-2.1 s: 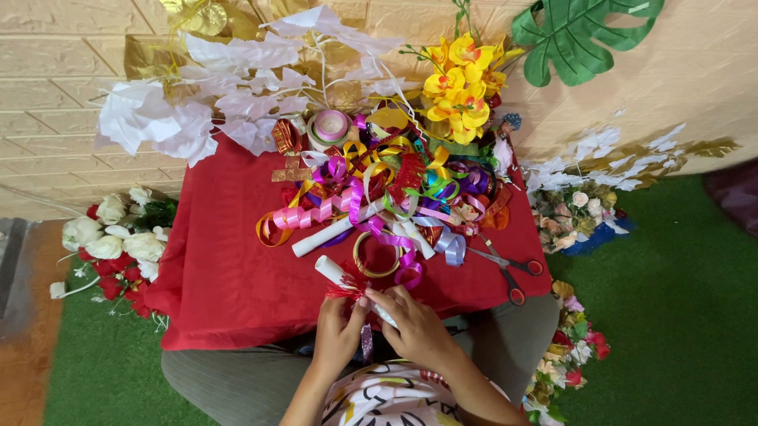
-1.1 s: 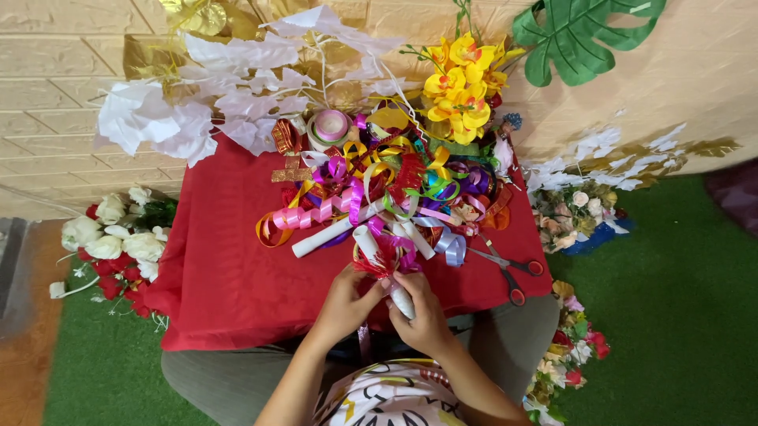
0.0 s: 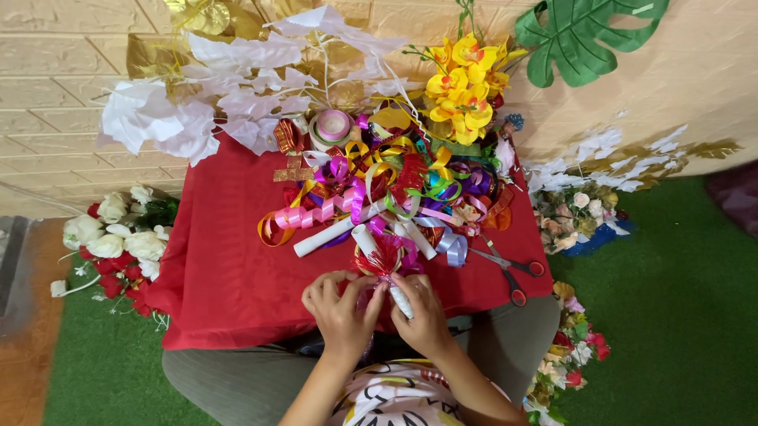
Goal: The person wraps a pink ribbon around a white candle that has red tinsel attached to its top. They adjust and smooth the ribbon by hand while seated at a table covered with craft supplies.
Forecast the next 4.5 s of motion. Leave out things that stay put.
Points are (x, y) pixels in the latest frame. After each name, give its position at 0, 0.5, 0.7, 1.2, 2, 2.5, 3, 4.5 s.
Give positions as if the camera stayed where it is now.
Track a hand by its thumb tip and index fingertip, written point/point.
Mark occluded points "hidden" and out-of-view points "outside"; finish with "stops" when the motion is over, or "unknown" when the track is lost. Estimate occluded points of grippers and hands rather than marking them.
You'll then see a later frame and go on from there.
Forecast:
white candle with red tinsel: (385, 275) (382, 277) (382, 277) (376, 286) (379, 304) stops
pink glitter ribbon: (381, 285) (381, 284) (381, 284) (372, 282) (382, 334) (379, 331) (379, 291) (383, 293)
left hand: (384, 282)/(371, 278) (382, 286)/(374, 279) (386, 288)/(376, 280) (372, 285)/(374, 278) (371, 290)/(382, 295) (369, 295)/(382, 297) (370, 293)/(382, 289) (379, 298)/(391, 291)
right hand: (396, 299)/(394, 275) (394, 301)/(390, 278) (394, 301)/(390, 277) (389, 320)/(379, 279) (407, 292)/(403, 275) (394, 298)/(387, 291) stops

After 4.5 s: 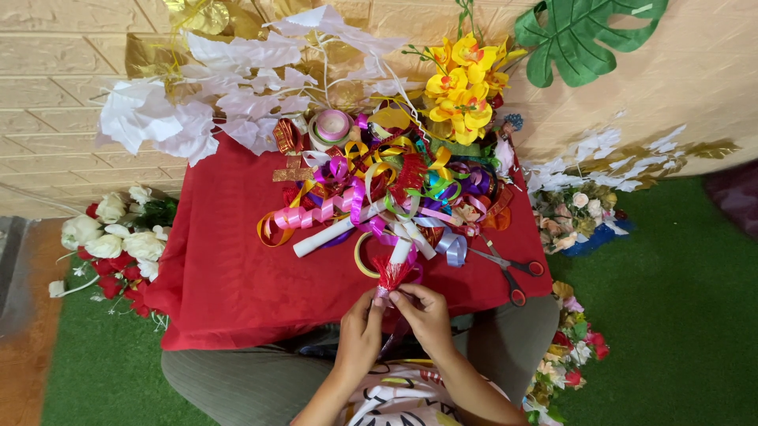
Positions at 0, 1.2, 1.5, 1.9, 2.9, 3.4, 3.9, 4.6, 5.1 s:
white candle with red tinsel: (379, 303) (376, 301) (374, 303) (371, 300) (359, 298) (359, 297) (364, 297) (370, 297) (374, 300)
left hand: (379, 299)/(391, 291) (379, 298)/(383, 286) (382, 299)/(371, 276) (380, 300)/(379, 297) (370, 296)/(357, 280) (373, 296)/(354, 278) (376, 298)/(355, 278) (379, 298)/(359, 276) (381, 300)/(366, 279)

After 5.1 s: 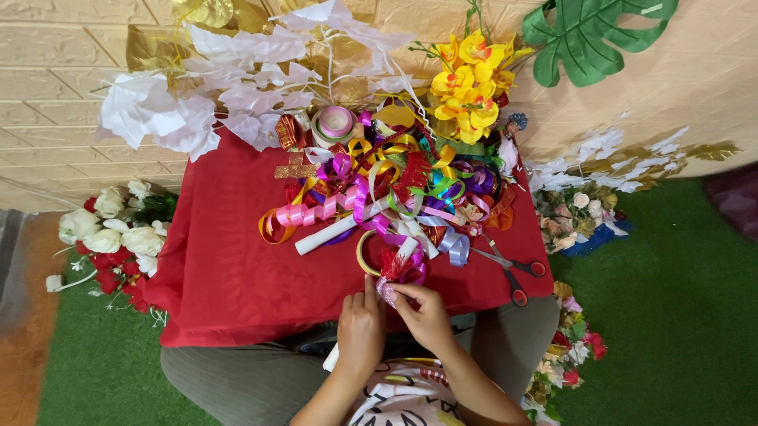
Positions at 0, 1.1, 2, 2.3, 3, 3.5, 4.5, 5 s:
white candle with red tinsel: (375, 298) (415, 324) (396, 312) (402, 310) (392, 310) (391, 310) (393, 308) (397, 305)
pink glitter ribbon: (387, 291) (376, 293) (379, 290) (387, 292) (400, 306) (403, 303) (386, 294) (388, 288)
left hand: (382, 298)/(367, 277) (423, 320)/(420, 339) (408, 309)/(405, 325) (408, 313)/(410, 312) (401, 307)/(399, 321) (402, 308)/(404, 312) (403, 310)/(397, 322) (403, 305)/(394, 316)
right hand: (393, 295)/(387, 284) (290, 349)/(279, 293) (443, 309)/(440, 300) (418, 308)/(412, 301) (423, 314)/(419, 315) (420, 307)/(414, 304) (402, 290)/(392, 286) (397, 278)/(387, 272)

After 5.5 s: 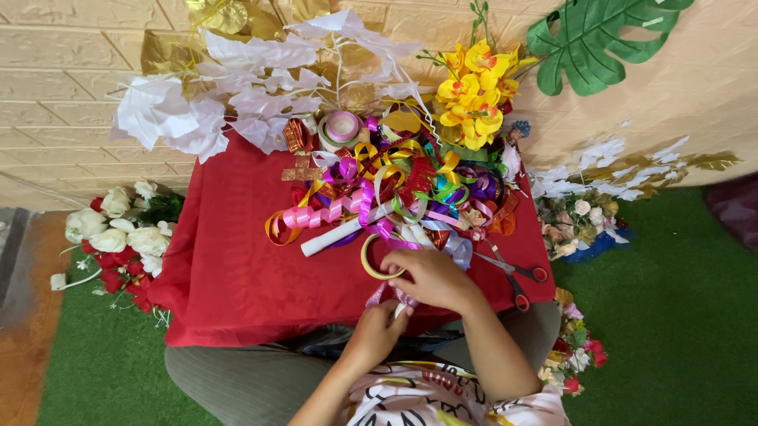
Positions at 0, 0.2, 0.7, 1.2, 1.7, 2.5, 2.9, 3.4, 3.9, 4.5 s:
white candle with red tinsel: (400, 309) (404, 311) (415, 330) (430, 344) (435, 350) (411, 323) (406, 319) (399, 315) (399, 313) (393, 305)
pink glitter ribbon: (391, 292) (409, 296) (418, 311) (436, 327) (439, 331) (421, 311) (417, 307) (410, 301) stops
left hand: (410, 309)/(398, 327) (409, 305)/(409, 325) (416, 320)/(421, 343) (433, 335)/(452, 337) (440, 342)/(460, 346) (420, 324)/(419, 330) (417, 322)/(398, 306) (411, 314)/(396, 292) (407, 313)/(390, 301) (383, 308)/(383, 289)
right hand: (391, 282)/(383, 270) (450, 263)/(448, 259) (442, 325)/(417, 291) (446, 339)/(403, 300) (453, 341)/(425, 315) (426, 305)/(423, 286) (427, 303)/(426, 293) (423, 306)/(421, 301) (423, 307)/(430, 308) (419, 303)/(418, 296)

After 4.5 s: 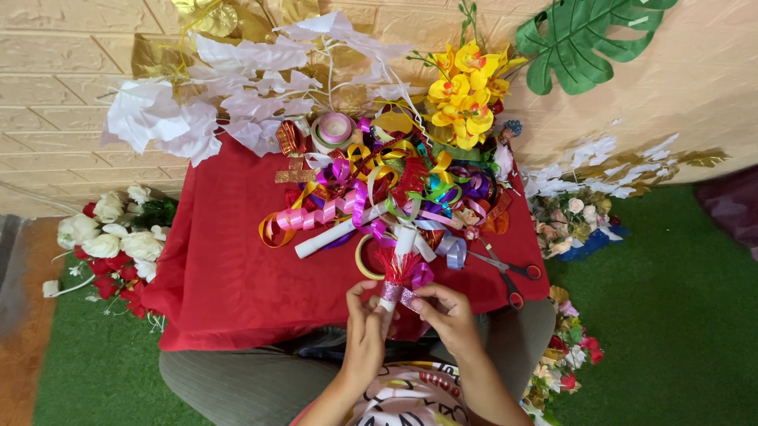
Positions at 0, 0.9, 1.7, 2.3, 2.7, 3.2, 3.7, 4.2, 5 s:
white candle with red tinsel: (387, 305) (395, 306) (392, 292) (385, 287) (371, 278) (371, 274) (374, 277) (374, 274) (386, 276)
pink glitter ribbon: (403, 296) (406, 289) (404, 283) (403, 281) (395, 281) (393, 285) (393, 288) (400, 281) (407, 285)
left hand: (378, 309)/(377, 289) (406, 308)/(407, 301) (394, 301)/(394, 286) (384, 296)/(379, 268) (364, 297)/(363, 265) (377, 294)/(358, 263) (382, 292)/(366, 260) (372, 294)/(352, 260) (388, 297)/(361, 263)

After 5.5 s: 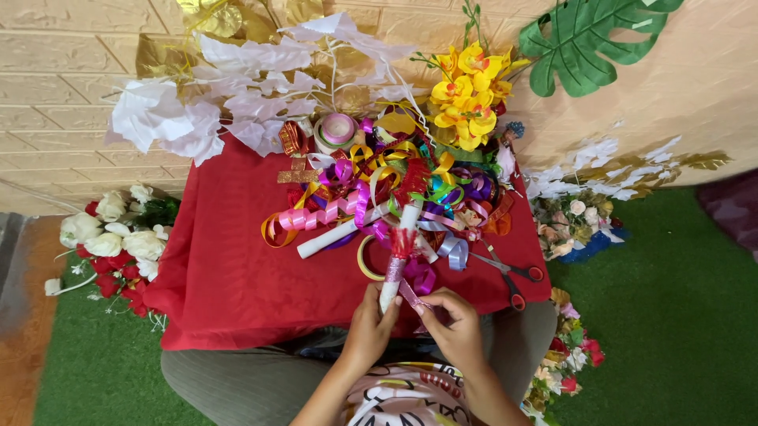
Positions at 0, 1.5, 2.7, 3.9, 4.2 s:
white candle with red tinsel: (392, 280) (396, 284) (394, 291) (414, 319) (429, 332)
pink glitter ribbon: (407, 291) (412, 290) (411, 290) (425, 311) (432, 320)
left hand: (398, 299)/(394, 294) (400, 302)/(395, 295) (386, 299)/(395, 283) (412, 328)/(411, 301) (421, 345)/(417, 302)
right hand: (417, 306)/(416, 303) (424, 305)/(421, 299) (431, 297)/(430, 298) (421, 298)/(423, 295) (421, 298)/(424, 294)

